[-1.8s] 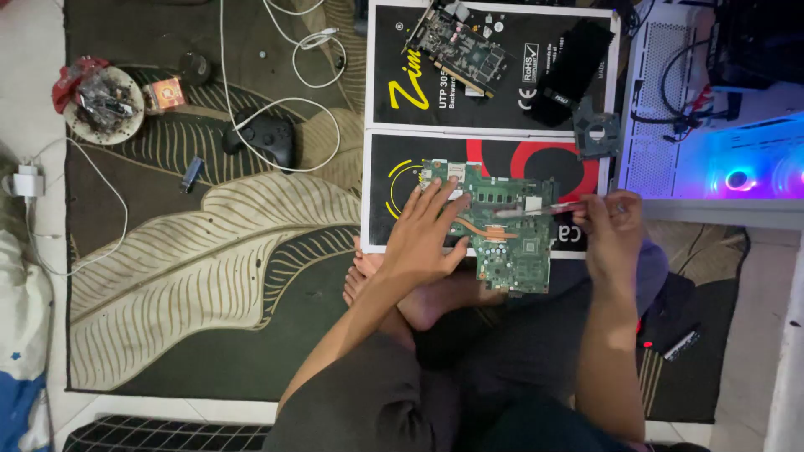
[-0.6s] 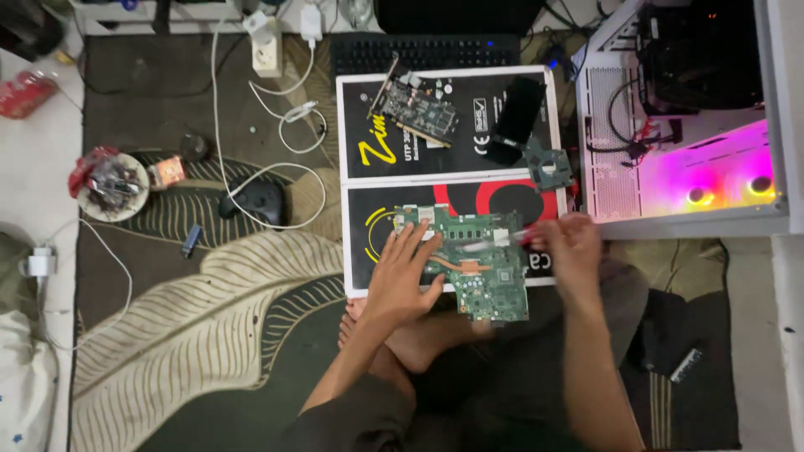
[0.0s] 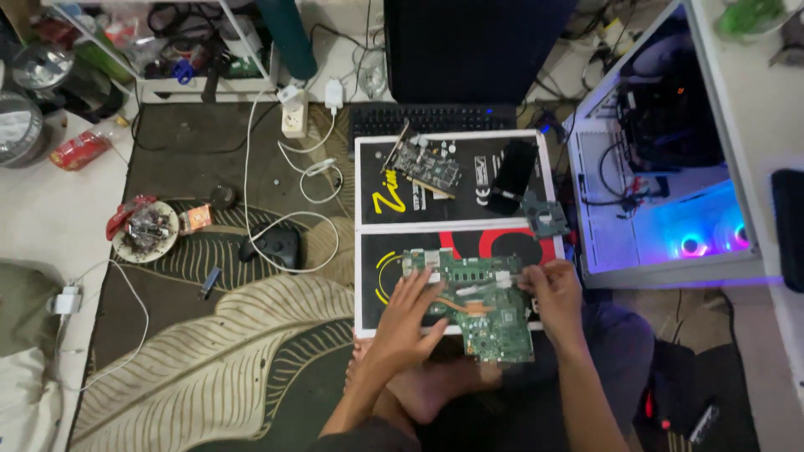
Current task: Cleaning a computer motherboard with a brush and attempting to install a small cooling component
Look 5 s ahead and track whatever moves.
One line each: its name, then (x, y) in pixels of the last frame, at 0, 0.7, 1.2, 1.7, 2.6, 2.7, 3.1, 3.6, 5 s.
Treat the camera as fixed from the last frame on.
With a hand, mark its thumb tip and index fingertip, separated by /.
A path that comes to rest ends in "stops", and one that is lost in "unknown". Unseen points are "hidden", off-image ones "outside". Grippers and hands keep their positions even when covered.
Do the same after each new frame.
red and white toothbrush: (500, 284) (502, 286) (500, 285) (496, 283) (518, 284) (511, 285) (492, 273) stops
right hand: (533, 271)/(545, 270) (536, 273)/(545, 271) (533, 269)/(543, 267) (529, 267)/(539, 264) (550, 272)/(564, 273) (547, 274)/(558, 274) (532, 265)/(542, 264) (534, 263)/(547, 261) (533, 261)/(539, 264)

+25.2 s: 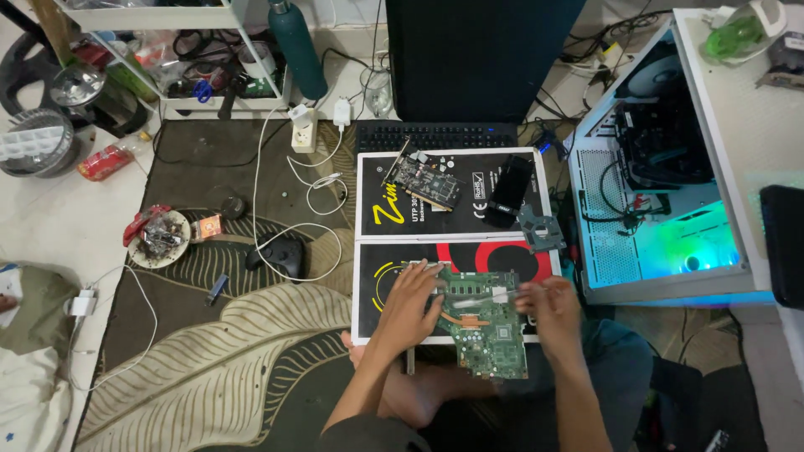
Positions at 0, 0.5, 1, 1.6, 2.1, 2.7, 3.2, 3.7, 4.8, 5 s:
left hand: (442, 298)/(445, 287) (440, 299)/(451, 289) (438, 301)/(454, 295) stops

